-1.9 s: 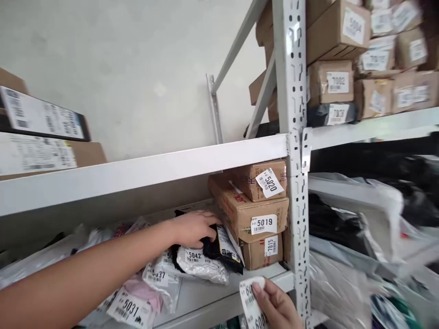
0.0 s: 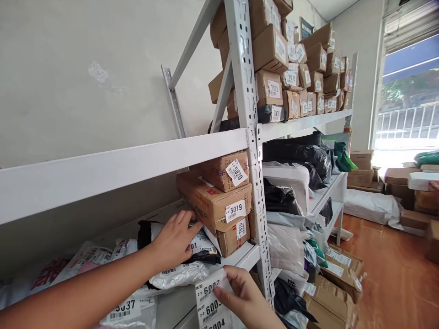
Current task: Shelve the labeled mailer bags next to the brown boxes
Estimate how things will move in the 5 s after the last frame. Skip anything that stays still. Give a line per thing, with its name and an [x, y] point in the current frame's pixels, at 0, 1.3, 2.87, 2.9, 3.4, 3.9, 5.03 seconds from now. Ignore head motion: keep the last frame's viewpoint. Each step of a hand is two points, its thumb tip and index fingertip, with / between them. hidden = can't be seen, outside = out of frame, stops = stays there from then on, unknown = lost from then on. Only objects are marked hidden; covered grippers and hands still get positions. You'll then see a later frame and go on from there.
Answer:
strip of numbered labels: [213, 304] [207, 289] [193, 283] [191, 289] [280, 323] outside outside
black mailer bag with white label: [202, 247] hidden hidden hidden [181, 254] [178, 242] [178, 242]
left hand: [188, 242]/[202, 226] [195, 240]/[191, 243] [195, 263]/[195, 246] [193, 263]/[193, 247] [195, 246]/[195, 244] unknown
right hand: [216, 291]/[214, 287] [200, 245]/[210, 262] [188, 280]/[191, 278] [186, 282]/[188, 280] [278, 318]/[267, 298] outside outside

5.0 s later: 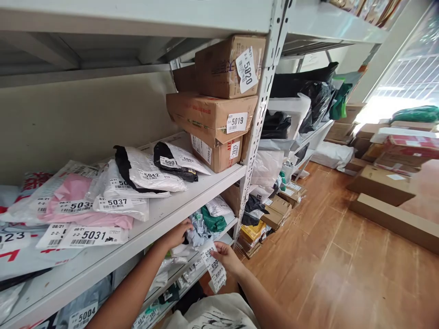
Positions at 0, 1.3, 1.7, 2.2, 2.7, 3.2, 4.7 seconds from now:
strip of numbered labels: [214, 267] [202, 257] [205, 255] [207, 248] [205, 244] [228, 253] [219, 240]
left hand: [180, 237]/[189, 233] [188, 237]/[189, 235] [199, 229]/[203, 225] [196, 234]/[197, 240] [199, 226]/[199, 228] [201, 227]/[205, 220] [208, 224]/[209, 223]
right hand: [209, 253]/[208, 250] [198, 251]/[198, 256] [208, 258]/[208, 257] [204, 236]/[203, 237] [201, 231]/[206, 241] [226, 240]/[227, 245] [216, 226]/[221, 236]

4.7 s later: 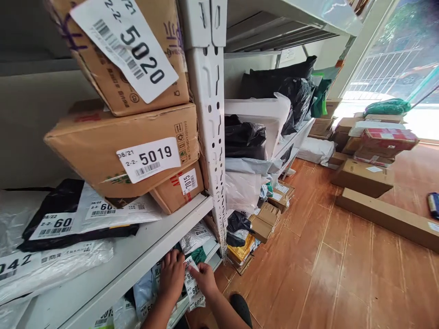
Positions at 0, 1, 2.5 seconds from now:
strip of numbered labels: [193, 285] [204, 260] [223, 289]
left hand: [181, 262]/[183, 258] [185, 258]/[196, 251] [185, 266]/[184, 253]
right hand: [189, 266]/[197, 275] [204, 246]/[202, 248] [210, 271]/[222, 273]

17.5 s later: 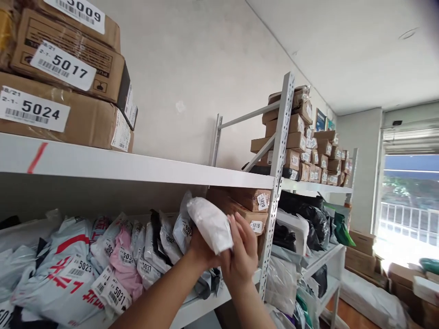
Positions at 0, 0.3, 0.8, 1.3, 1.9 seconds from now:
green mailer bag: hidden hidden [218, 248] [215, 244] [211, 230]
small white mailer bag: [211, 224] [202, 208] [205, 202] [202, 212] [202, 212]
left hand: [224, 232]/[227, 223] [228, 260]/[219, 233] [227, 265]/[212, 238] [182, 270]/[186, 263] [113, 314]/[120, 304]
right hand: [222, 236]/[227, 216] [207, 216]/[214, 195] [208, 210]/[212, 193] [212, 250]/[214, 217] [214, 227]/[215, 223]

